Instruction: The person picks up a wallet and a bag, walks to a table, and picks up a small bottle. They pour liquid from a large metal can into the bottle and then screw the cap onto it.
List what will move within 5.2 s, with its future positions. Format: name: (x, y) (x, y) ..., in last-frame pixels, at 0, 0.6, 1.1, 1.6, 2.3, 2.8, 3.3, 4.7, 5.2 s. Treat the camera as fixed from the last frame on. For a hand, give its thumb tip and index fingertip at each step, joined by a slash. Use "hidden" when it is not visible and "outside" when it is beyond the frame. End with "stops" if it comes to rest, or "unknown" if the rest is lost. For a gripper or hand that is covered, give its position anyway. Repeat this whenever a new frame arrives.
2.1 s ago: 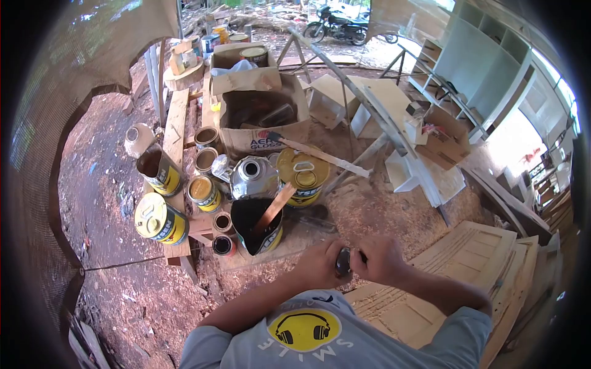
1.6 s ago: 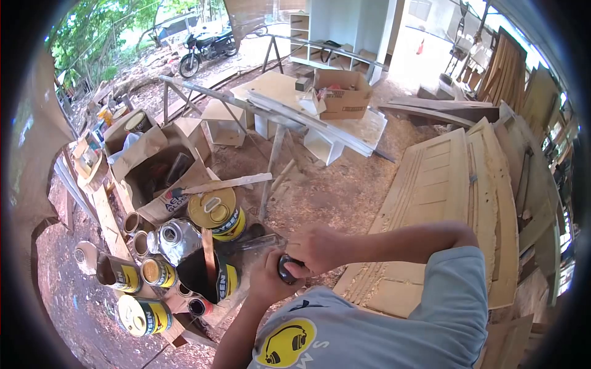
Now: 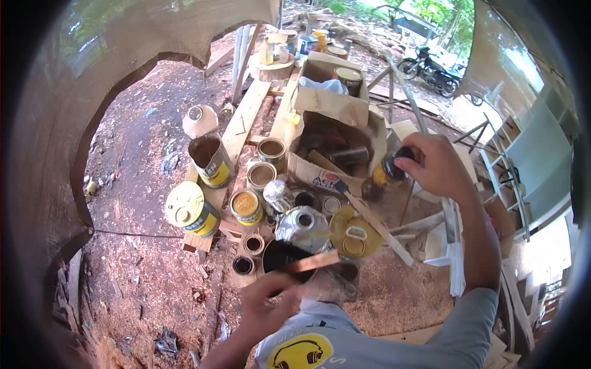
dark bottle with black cap and orange label: (388, 172) (367, 174) (358, 175) (358, 175) (358, 175) hidden hidden hidden hidden
clear plastic bottle with green label: hidden hidden hidden hidden (330, 113) (155, 286) (140, 338) outside outside
small black bottle cap: hidden hidden hidden hidden hidden hidden (123, 326) (190, 332) (212, 328)

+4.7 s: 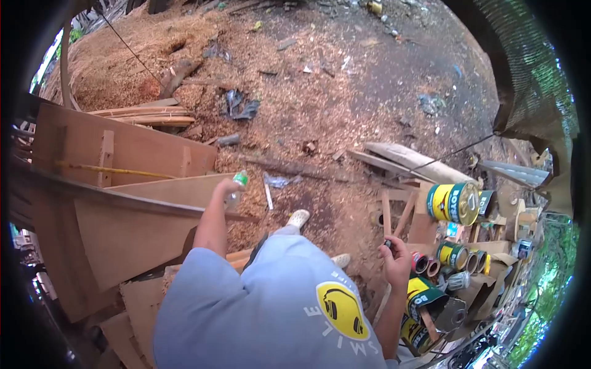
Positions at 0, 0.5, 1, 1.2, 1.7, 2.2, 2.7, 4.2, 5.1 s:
clear plastic bottle with green label: (236, 186) (238, 144) (243, 131) (279, 140) (368, 208) (409, 218) (434, 232) (422, 242) hidden
small black bottle cap: (388, 244) (382, 256) (382, 270) hidden hidden hidden hidden hidden hidden
left hand: (243, 191)/(234, 188) (237, 147)/(226, 144) (242, 127)/(243, 131) (277, 136)/(281, 142) (373, 211)/(373, 214) (386, 230)/(384, 234) (263, 220)/(254, 220) (262, 240)/(250, 246) (303, 208)/(298, 207)
right hand: (382, 248)/(385, 237) (375, 256)/(378, 249) (378, 270)/(381, 263) (378, 272)/(377, 269) (375, 247)/(373, 244) (407, 233)/(416, 233) (437, 238)/(445, 230) (428, 234)/(437, 231) (422, 236)/(430, 236)

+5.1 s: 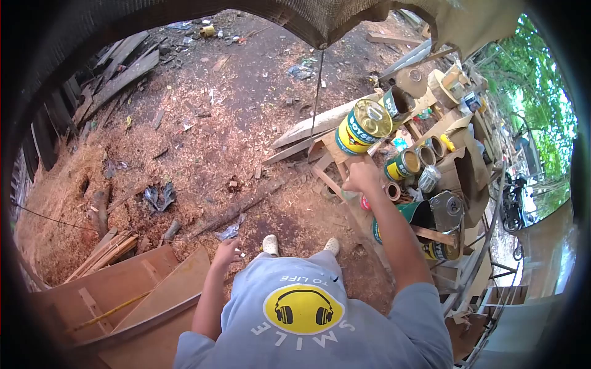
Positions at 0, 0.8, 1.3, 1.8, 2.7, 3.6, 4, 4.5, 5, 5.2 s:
clear plastic bottle with green label: hidden (287, 202) (259, 205) (268, 202) (340, 230) (321, 238) (286, 203) (354, 236) (337, 247) (313, 257)
left hand: (239, 240)/(239, 242) (286, 193)/(292, 197) (258, 188)/(262, 194) (272, 189)/(268, 190) (352, 224)/(347, 229) (331, 231)/(321, 234) (299, 199)/(289, 200) (359, 227)/(357, 238) (346, 237)/(341, 244) (326, 251)/(317, 254)
right hand: (347, 180)/(356, 174) (333, 239)/(340, 234) (390, 259)/(396, 252) (415, 250)/(422, 243) (434, 241)/(438, 236) (440, 223)/(439, 223) stops

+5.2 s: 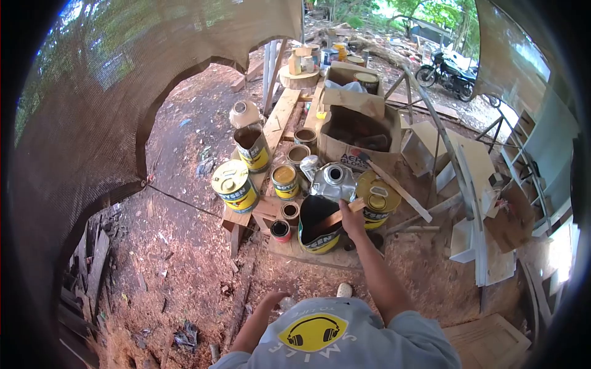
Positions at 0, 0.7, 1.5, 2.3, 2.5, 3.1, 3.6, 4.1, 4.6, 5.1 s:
clear plastic bottle with green label: (285, 303) (248, 279) (256, 255) (242, 267) (256, 279) (303, 252) (309, 250) (312, 248) stops
large green and yellow metal can with cut-open lid: (322, 215) (322, 215) (322, 215) (322, 215) (324, 204) (317, 172) (316, 178) (317, 181) (311, 181) (307, 179)
flat wooden stirring stick: (339, 215) (339, 215) (339, 215) (339, 215) (341, 209) (351, 183) (351, 187) (354, 194) (353, 203) (354, 208)
left hand: (291, 292)/(288, 299) (255, 284)/(244, 279) (250, 258)/(239, 255) (234, 273)/(237, 270) (246, 294)/(257, 279) (306, 276)/(292, 246) (312, 274)/(299, 244) (314, 271)/(301, 242) stops
right hand: (341, 201)/(347, 199) (341, 200)/(348, 195) (341, 201)/(347, 197) (343, 201)/(349, 197) (342, 192)/(349, 186) (344, 166)/(348, 160) (341, 171)/(347, 159) (338, 175)/(343, 167) (329, 181)/(338, 178) (325, 185)/(335, 176)

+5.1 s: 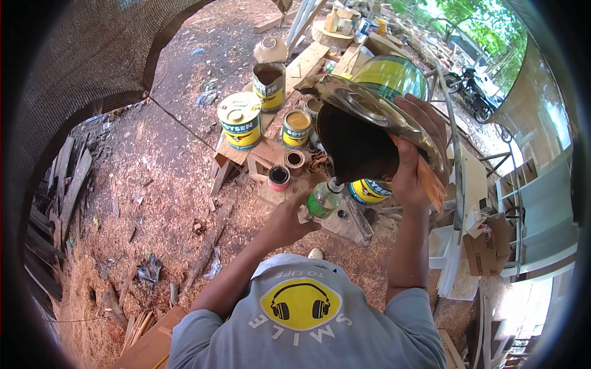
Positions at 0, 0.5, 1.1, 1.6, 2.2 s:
large green and yellow metal can with cut-open lid: (377, 122) (378, 119) (379, 115) (384, 110) (382, 105)
flat wooden stirring stick: (420, 171) (423, 172) (428, 177) (437, 183) (438, 185)
left hand: (319, 227)/(314, 192) (319, 226)/(315, 190) (322, 224)/(318, 188) (325, 221)/(322, 185) (322, 216)/(318, 181)
right hand: (397, 135)/(404, 131) (397, 135)/(404, 131) (398, 134)/(408, 132) (412, 137)/(414, 124) (394, 143)/(414, 130)

